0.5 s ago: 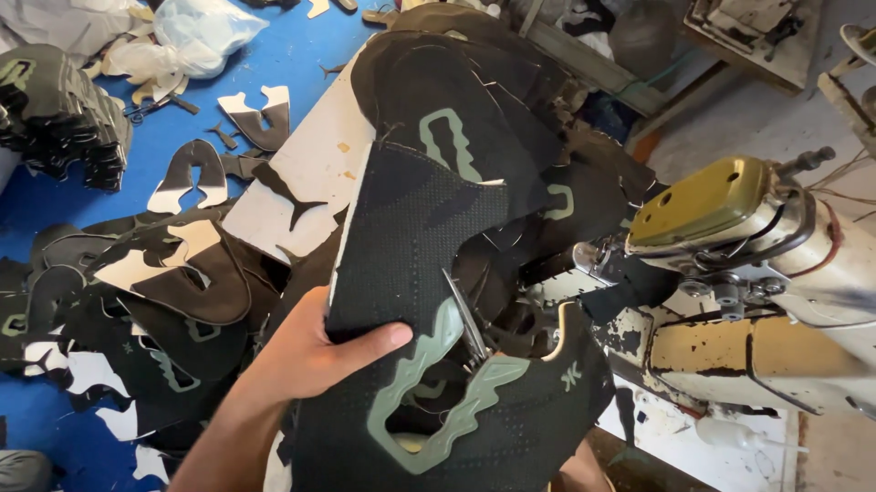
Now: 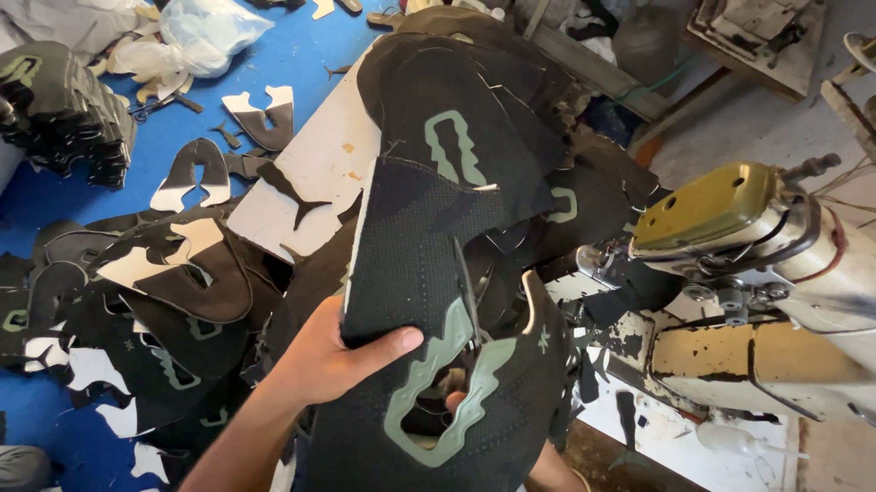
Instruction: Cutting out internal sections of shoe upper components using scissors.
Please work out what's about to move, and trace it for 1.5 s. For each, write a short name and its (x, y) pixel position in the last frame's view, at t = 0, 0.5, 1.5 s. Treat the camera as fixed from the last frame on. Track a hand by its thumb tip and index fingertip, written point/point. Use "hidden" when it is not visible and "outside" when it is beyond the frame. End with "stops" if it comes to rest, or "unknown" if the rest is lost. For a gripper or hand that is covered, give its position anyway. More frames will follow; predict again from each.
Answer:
black shoe upper with green trim: (424, 328) (174, 344) (185, 254)
black shoe upper with green trim: (446, 126) (446, 126) (469, 114)
left hand: (411, 342)/(413, 319) (158, 311)/(124, 272) (412, 186)/(350, 126)

